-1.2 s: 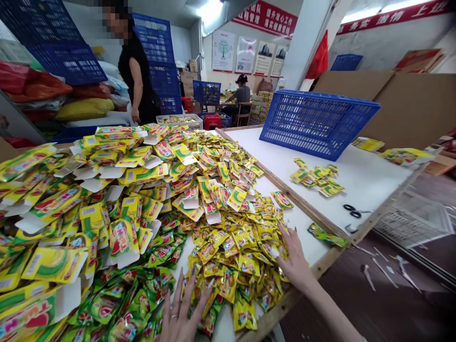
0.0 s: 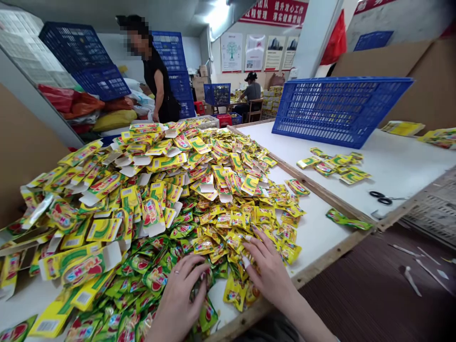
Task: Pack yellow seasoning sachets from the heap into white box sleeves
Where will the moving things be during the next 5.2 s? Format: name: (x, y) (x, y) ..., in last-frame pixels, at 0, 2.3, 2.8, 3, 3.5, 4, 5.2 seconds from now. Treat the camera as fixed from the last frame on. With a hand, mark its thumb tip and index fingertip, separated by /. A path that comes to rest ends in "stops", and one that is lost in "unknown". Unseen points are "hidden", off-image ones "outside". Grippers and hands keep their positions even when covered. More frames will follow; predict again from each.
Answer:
yellow printed box sleeve: (152, 215) (220, 277) (227, 290) (226, 289) (297, 192) (321, 175) (321, 175)
bunch of seasoning sachets: hidden (233, 242) (232, 276) (230, 278) hidden hidden hidden
left hand: (202, 280)/(210, 264) (235, 287)/(236, 264) (244, 303)/(244, 278) (240, 309)/(242, 275) (201, 267)/(209, 242) (195, 262)/(202, 247) (216, 255)/(223, 247)
right hand: (250, 260)/(240, 245) (235, 249)/(236, 237) (250, 276)/(236, 284) (251, 269)/(236, 274) (303, 214)/(298, 198) (239, 242)/(231, 233) (232, 257)/(225, 250)

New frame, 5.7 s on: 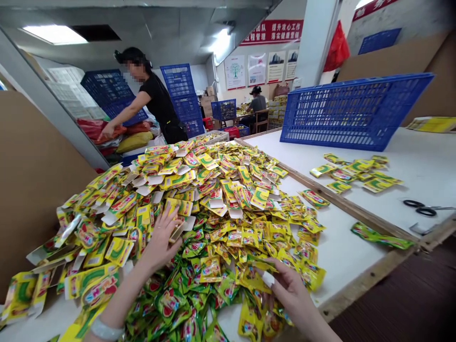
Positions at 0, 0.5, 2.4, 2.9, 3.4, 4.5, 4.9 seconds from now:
yellow printed box sleeve: (171, 211) (231, 295) hidden hidden hidden hidden hidden
bunch of seasoning sachets: (262, 269) (233, 281) hidden hidden hidden hidden hidden
yellow printed box sleeve: (175, 233) (175, 233) (175, 233) (175, 225) (206, 258) (255, 318) (343, 218)
bunch of green and yellow sachets: hidden hidden (222, 265) (247, 270) (262, 252) (268, 323) hidden
left hand: (181, 236)/(187, 225) (250, 316)/(250, 288) (210, 267)/(213, 260) (184, 244)/(197, 227) (212, 260)/(212, 254) (263, 337)/(255, 279) (196, 276)/(200, 272)
right hand: (263, 273)/(259, 264) (250, 284)/(230, 285) (235, 271)/(233, 275) (244, 275)/(241, 271) (263, 254)/(261, 248) (296, 295)/(279, 302) (281, 275)/(269, 259)

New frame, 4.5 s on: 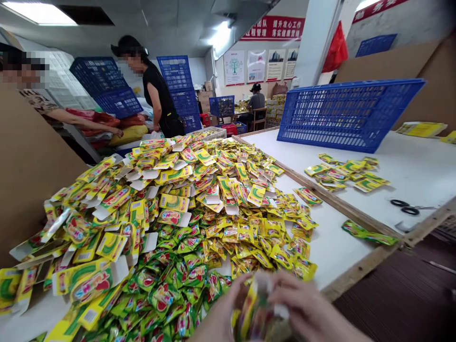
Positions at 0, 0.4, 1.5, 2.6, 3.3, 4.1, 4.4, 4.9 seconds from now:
yellow printed box sleeve: (249, 309) (333, 214) stops
yellow printed box sleeve: hidden hidden hidden (211, 276) (238, 317) (313, 166) stops
bunch of seasoning sachets: hidden hidden (257, 251) (249, 291) (246, 310) hidden hidden hidden
left hand: (257, 327)/(250, 272) (191, 270)/(195, 266) (239, 241)/(240, 230) (216, 273)/(218, 252) (254, 340)/(259, 293) (185, 228)/(182, 222) (187, 231)/(188, 220) (187, 243)/(194, 236)
right hand: (290, 287)/(273, 294) (275, 268)/(263, 253) (268, 258)/(262, 248) (253, 277)/(248, 272) (270, 315)/(236, 314) (281, 203)/(271, 198) (209, 228)/(205, 221) (219, 243)/(211, 240)

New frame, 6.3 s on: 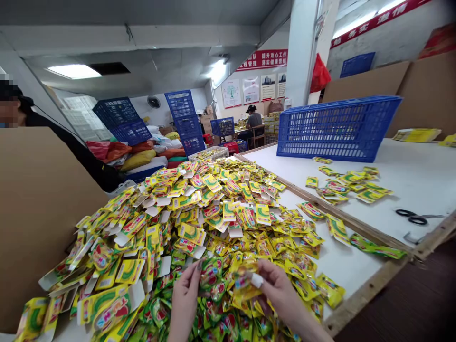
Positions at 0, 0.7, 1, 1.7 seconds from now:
bunch of seasoning sachets: (244, 280) (239, 277) (242, 272) (249, 262)
left hand: (201, 267)/(203, 258) (231, 271)/(237, 268) (210, 246)/(212, 230) unknown
right hand: (249, 274)/(248, 282) (241, 274)/(241, 255) unknown

